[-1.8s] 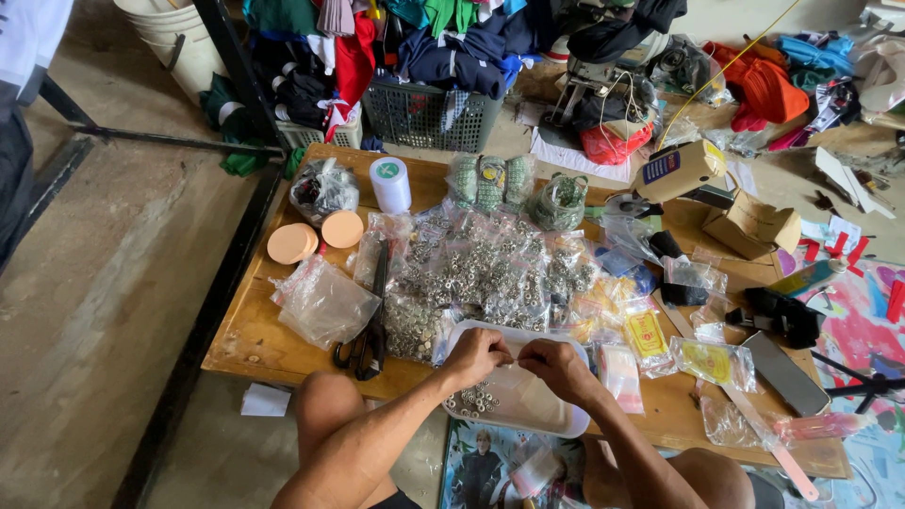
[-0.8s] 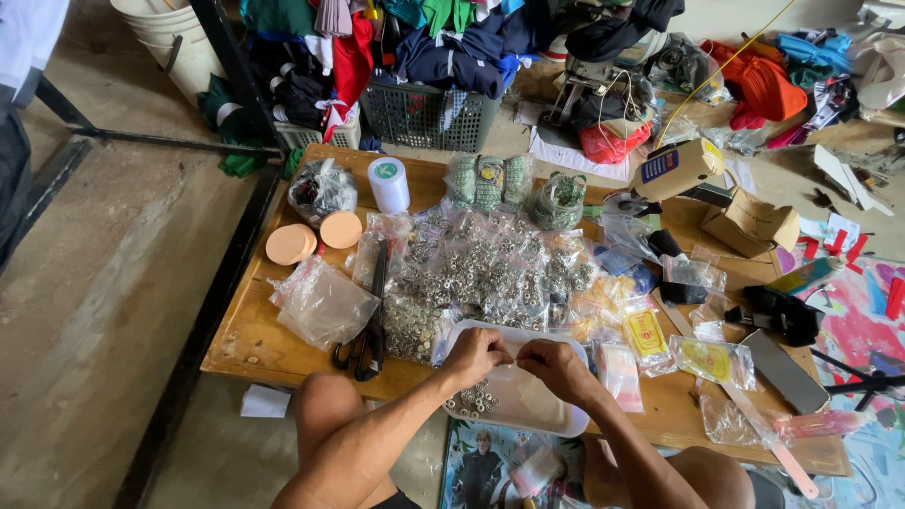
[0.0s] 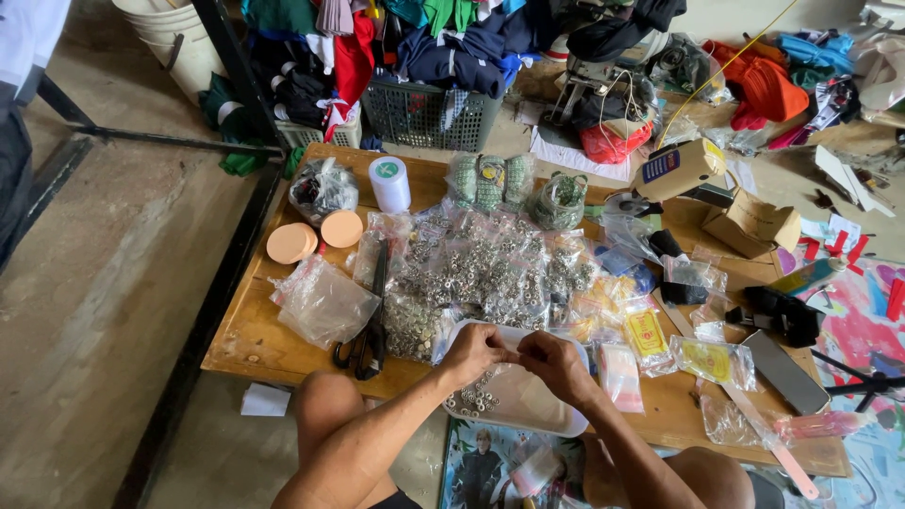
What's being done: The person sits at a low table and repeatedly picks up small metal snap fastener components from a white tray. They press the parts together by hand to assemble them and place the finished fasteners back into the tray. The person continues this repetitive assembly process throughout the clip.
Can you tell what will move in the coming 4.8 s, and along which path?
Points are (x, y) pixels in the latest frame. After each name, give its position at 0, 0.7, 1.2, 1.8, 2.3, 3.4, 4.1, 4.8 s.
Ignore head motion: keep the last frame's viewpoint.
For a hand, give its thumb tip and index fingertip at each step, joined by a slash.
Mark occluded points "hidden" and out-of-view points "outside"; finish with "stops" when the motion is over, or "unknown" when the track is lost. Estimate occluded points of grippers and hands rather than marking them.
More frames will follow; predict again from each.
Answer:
small clear zip bag: (513, 355) (516, 354) (514, 353) (508, 360) (513, 350) (510, 345) (475, 336) (465, 336)
left hand: (527, 361)/(509, 357) (519, 354)/(506, 353) (526, 362)/(509, 352) (514, 359)/(507, 345) (520, 351)/(510, 339) (526, 364)/(522, 337) (489, 336)/(467, 356) (483, 330)/(471, 346)
right hand: (520, 359)/(520, 350) (523, 351)/(521, 345) (523, 358)/(523, 355) (510, 368)/(512, 354) (529, 346)/(527, 341) (521, 347)/(512, 339) (488, 383)/(480, 377) (458, 397)/(460, 363)

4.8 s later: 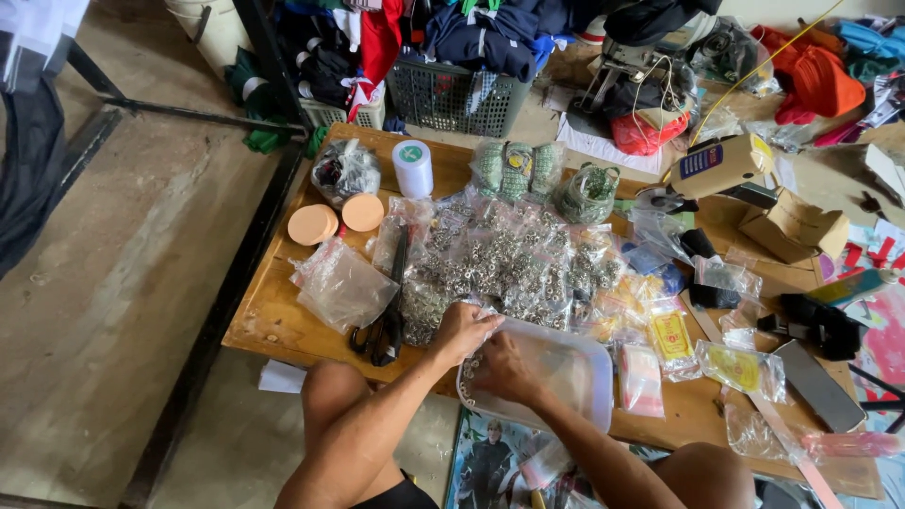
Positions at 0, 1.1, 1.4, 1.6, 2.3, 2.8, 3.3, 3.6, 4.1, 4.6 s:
small clear zip bag: (484, 325) (494, 326) (513, 329) (520, 334) (523, 334) stops
handful of metal snap rings: (478, 373) (510, 376) (537, 348) (549, 351) (550, 345) (550, 345) (550, 345) (551, 343) stops
left hand: (503, 320)/(489, 335) (504, 328)/(484, 341) (525, 334)/(514, 317) (531, 343)/(519, 327) (535, 348)/(523, 334) (535, 353)/(523, 334) (537, 356)/(524, 338) stops
right hand: (473, 385)/(477, 351) (505, 367)/(500, 362) (538, 349)/(530, 339) (548, 341)/(540, 338) (554, 334)/(543, 330) (554, 335)/(543, 332) (557, 333)/(545, 330) (557, 333)/(546, 331) (560, 334)/(547, 327) (567, 344)/(546, 317)

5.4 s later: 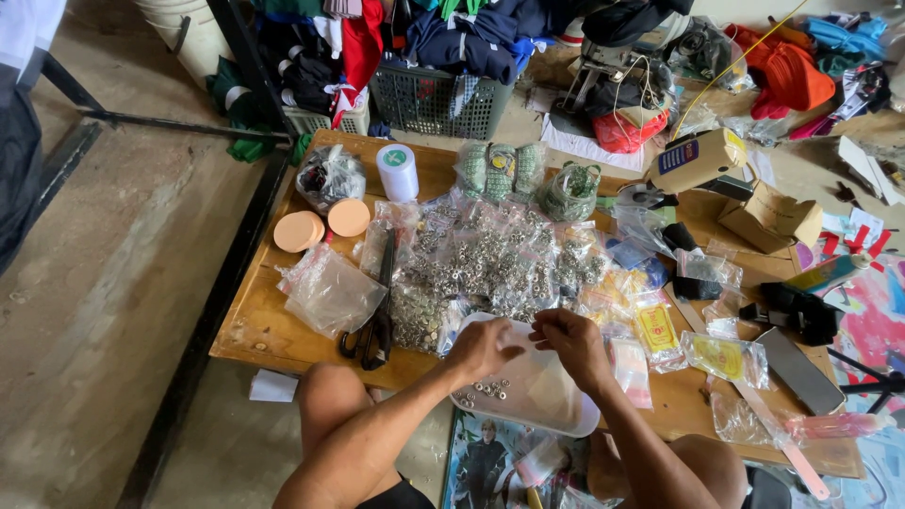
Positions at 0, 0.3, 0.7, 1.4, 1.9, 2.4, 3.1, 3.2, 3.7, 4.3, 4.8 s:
small clear zip bag: (516, 338) (495, 325) (483, 330) (481, 332) (481, 333) (483, 333) (479, 334) (479, 334) (479, 335) (483, 335) (492, 330)
left hand: (521, 353)/(512, 335) (510, 336)/(497, 326) (498, 321)/(486, 319) (500, 324)/(486, 322) (500, 330)/(486, 326) (500, 330)/(487, 325) (497, 330)/(485, 326) (497, 331)/(485, 326) (497, 331)/(484, 327) (498, 333)/(485, 329) (505, 327)/(498, 317)
right hand: (546, 330)/(535, 320) (505, 373)/(498, 366) (487, 363)/(481, 356) (464, 400)/(469, 366) (457, 407)/(462, 404) (475, 400)/(474, 385) (464, 404)/(473, 389) (457, 406)/(468, 383) (470, 382)/(478, 377) (481, 371)/(486, 378) (499, 383)/(497, 374)

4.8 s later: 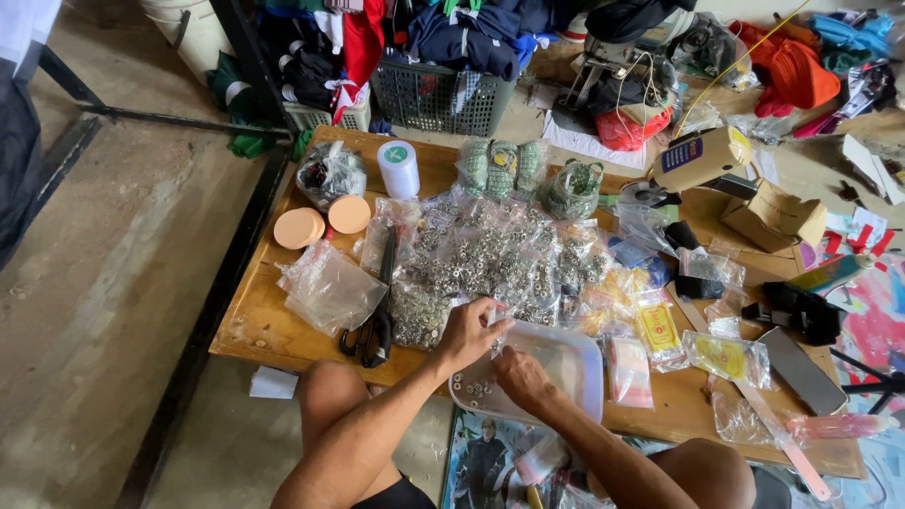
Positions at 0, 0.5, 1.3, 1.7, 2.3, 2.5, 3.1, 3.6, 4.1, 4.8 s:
small clear zip bag: (496, 325) (515, 334) (518, 337) (516, 333) (484, 323) (481, 322) (482, 319) (482, 319) (483, 320) (506, 328)
left hand: (510, 323)/(503, 312) (530, 348)/(526, 324) (535, 359)/(530, 338) (528, 344)/(523, 329) (502, 315)/(493, 310) (503, 315)/(492, 310) (500, 316)/(492, 311) (504, 317)/(494, 312) (504, 321)/(493, 313) (519, 338)/(513, 319)
right hand: (502, 379)/(501, 369) (535, 347)/(534, 341) (528, 331)/(521, 320) (534, 326)/(533, 321) (490, 360)/(479, 355) (484, 364)/(480, 359) (481, 384)/(472, 377) (469, 400)/(461, 382) (454, 391)/(465, 380) (521, 345)/(521, 338)

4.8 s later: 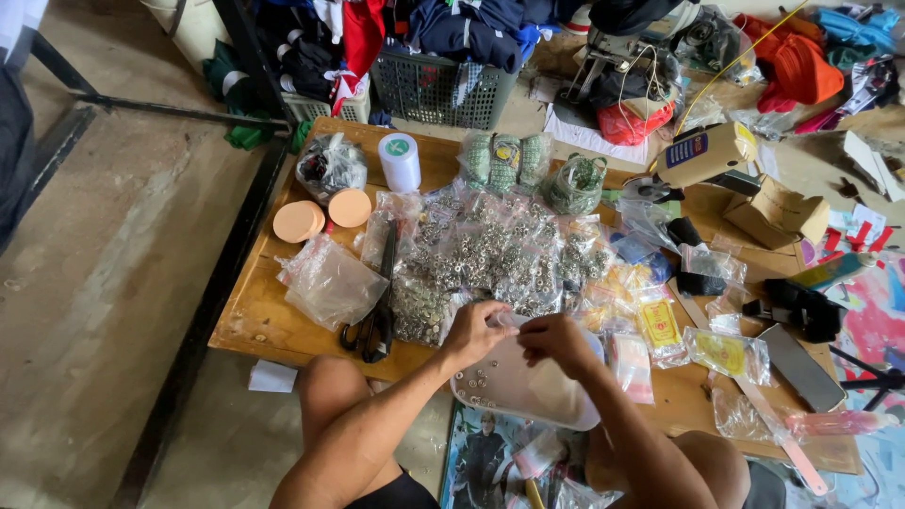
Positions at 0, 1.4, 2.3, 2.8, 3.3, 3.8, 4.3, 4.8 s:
small clear zip bag: (506, 322) (488, 315) (489, 316) (489, 317) (495, 318) (512, 328) stops
left hand: (519, 332)/(513, 313) (508, 314)/(498, 303) (510, 319)/(500, 308) (508, 320)/(498, 309) (511, 326)/(504, 311) (525, 346)/(525, 320) (528, 345)/(527, 321) (532, 340)/(528, 315)
right hand: (521, 339)/(521, 333) (476, 352)/(472, 348) (468, 398)/(457, 366) (465, 386)/(469, 374) (492, 364)/(491, 359) (523, 327)/(521, 319) (534, 310)/(528, 304) (525, 336)/(523, 330)

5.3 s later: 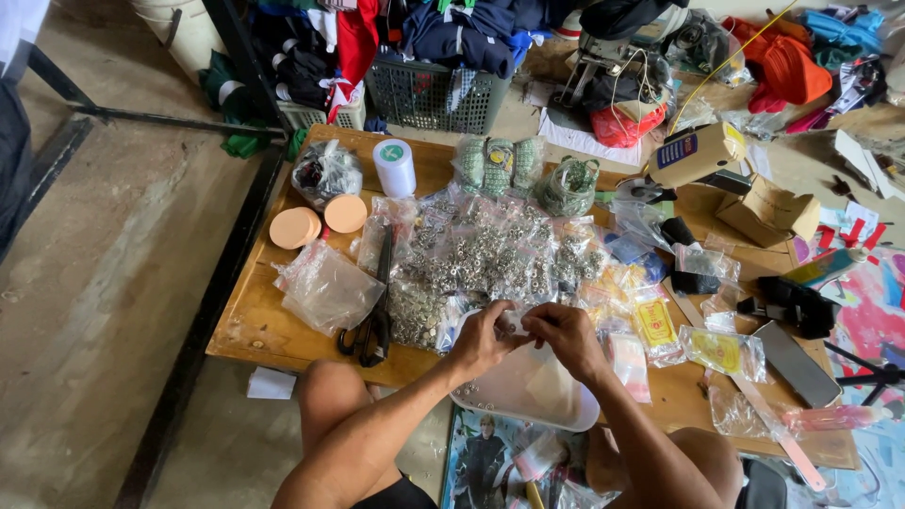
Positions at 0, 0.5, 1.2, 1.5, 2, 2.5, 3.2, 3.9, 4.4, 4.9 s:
small clear zip bag: (513, 324) (490, 305) (481, 309) (481, 308) (482, 308) (482, 307) (506, 331) (509, 324) (514, 337) (511, 339)
left hand: (529, 342)/(522, 313) (504, 318)/(499, 304) (496, 315)/(489, 307) (497, 318)/(489, 308) (497, 318)/(490, 308) (493, 313)/(489, 306) (513, 341)/(515, 326) (519, 336)/(514, 316) (515, 327)/(516, 326) (514, 334)/(513, 335)
right hand: (527, 320)/(525, 319) (547, 346)/(542, 336) (463, 403)/(458, 397) (465, 400)/(467, 405) (489, 406)/(484, 409) (525, 410)/(518, 413) (529, 322)/(523, 312) (524, 327)/(523, 313) (531, 330)/(531, 310) (516, 338)/(515, 318)

